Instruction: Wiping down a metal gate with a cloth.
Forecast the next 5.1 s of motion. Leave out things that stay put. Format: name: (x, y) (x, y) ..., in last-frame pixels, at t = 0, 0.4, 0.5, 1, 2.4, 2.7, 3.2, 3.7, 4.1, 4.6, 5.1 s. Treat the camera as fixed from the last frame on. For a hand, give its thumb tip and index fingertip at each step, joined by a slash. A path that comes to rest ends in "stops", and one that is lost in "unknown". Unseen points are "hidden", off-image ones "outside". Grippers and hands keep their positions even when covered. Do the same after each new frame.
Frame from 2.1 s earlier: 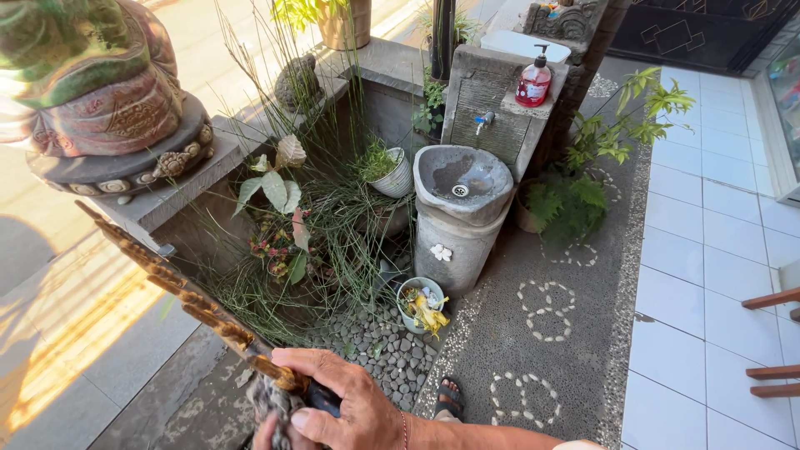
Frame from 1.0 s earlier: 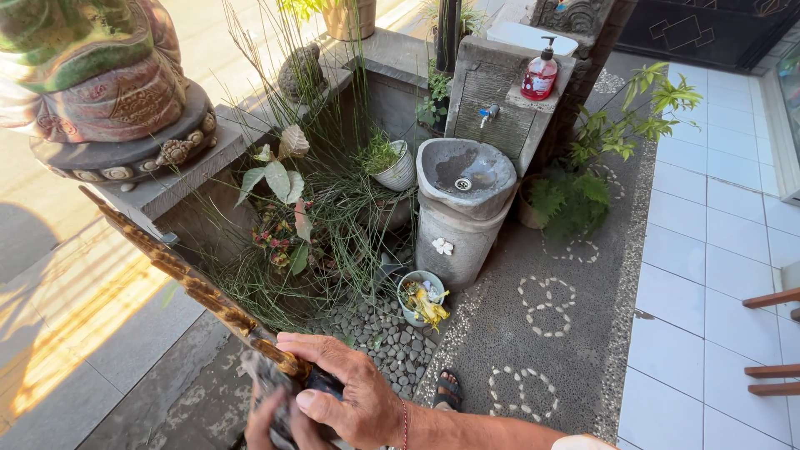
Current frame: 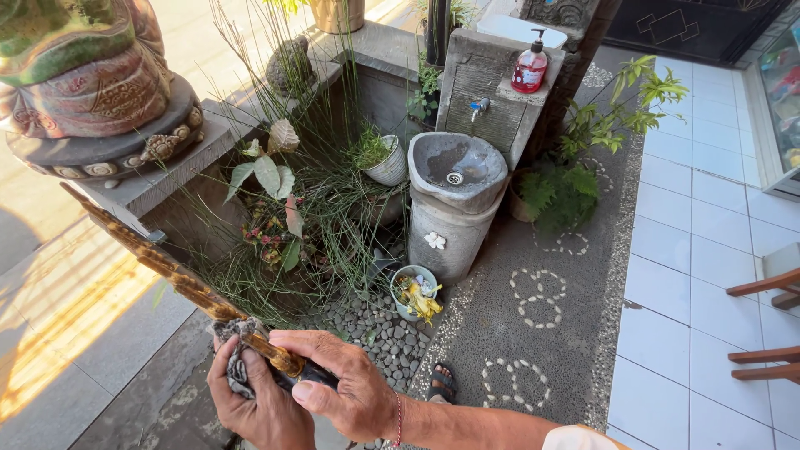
grey patterned cloth: (238, 350) (275, 394) (259, 381) (276, 394) (293, 388) (281, 379) (322, 373) (272, 337) (281, 354) (275, 339) (313, 379)
left hand: (250, 359)/(240, 345) (308, 396)/(295, 395) (279, 387)/(265, 376) (291, 397)/(278, 374) (312, 402)/(291, 380) (291, 390)/(257, 366) (330, 410)/(305, 362) (236, 390)/(209, 349) (245, 361)/(226, 330) (252, 397)/(241, 349) (285, 382)/(230, 351)
right hand: (300, 390)/(280, 341) (302, 393)/(278, 345) (302, 391)/(278, 344) (302, 391)/(278, 343) (308, 379)/(287, 333) (310, 378)/(286, 332) (357, 342)/(320, 334) (266, 350)/(262, 298) (279, 361)/(258, 336) (314, 272)/(290, 285) (326, 378)/(307, 368)

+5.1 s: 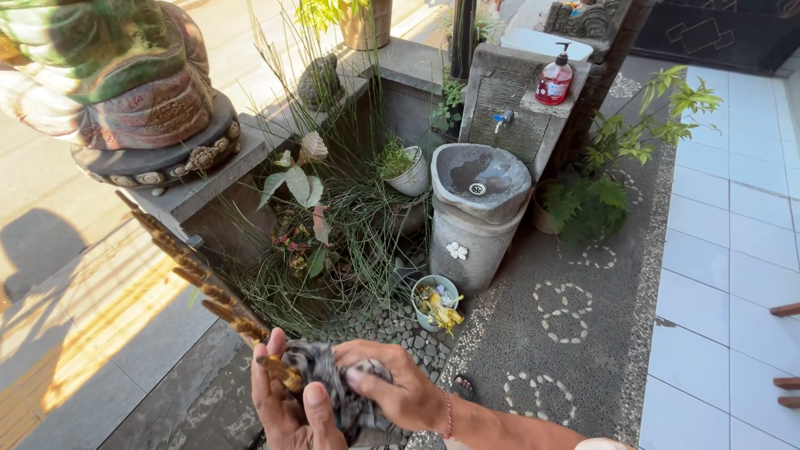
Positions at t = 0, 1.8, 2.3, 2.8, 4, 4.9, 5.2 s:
grey patterned cloth: (335, 381) (319, 365) (318, 393) (327, 397) (330, 354) (299, 351) (300, 340)
right hand: (348, 380)/(330, 370) (335, 381)/(332, 375) (335, 395)/(329, 397) (339, 378)/(335, 379) (325, 361)/(301, 333) (320, 328)/(290, 345) (321, 316)/(293, 337)

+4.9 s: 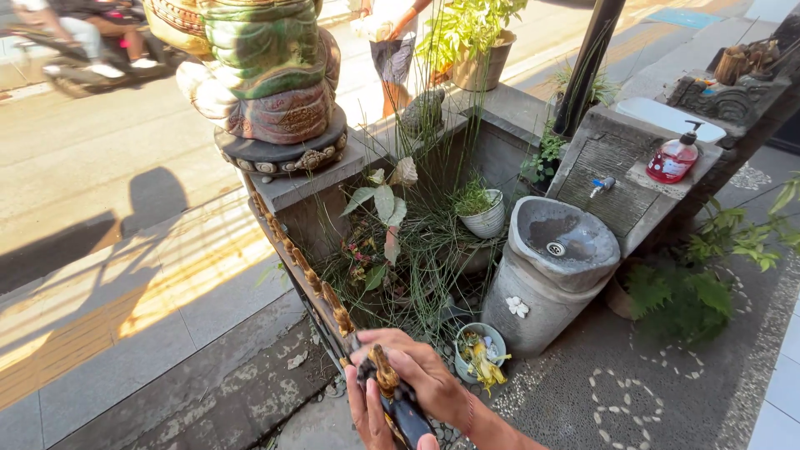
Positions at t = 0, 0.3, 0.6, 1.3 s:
grey patterned cloth: (370, 368) (372, 357) (374, 361) (409, 430)
left hand: (421, 427)/(363, 380) (430, 427)/(369, 374) (423, 431)/(365, 376) (394, 448)/(364, 380)
right hand: (395, 352)/(362, 358) (398, 341)/(366, 352) (395, 346)/(365, 335) (418, 443)/(399, 437)

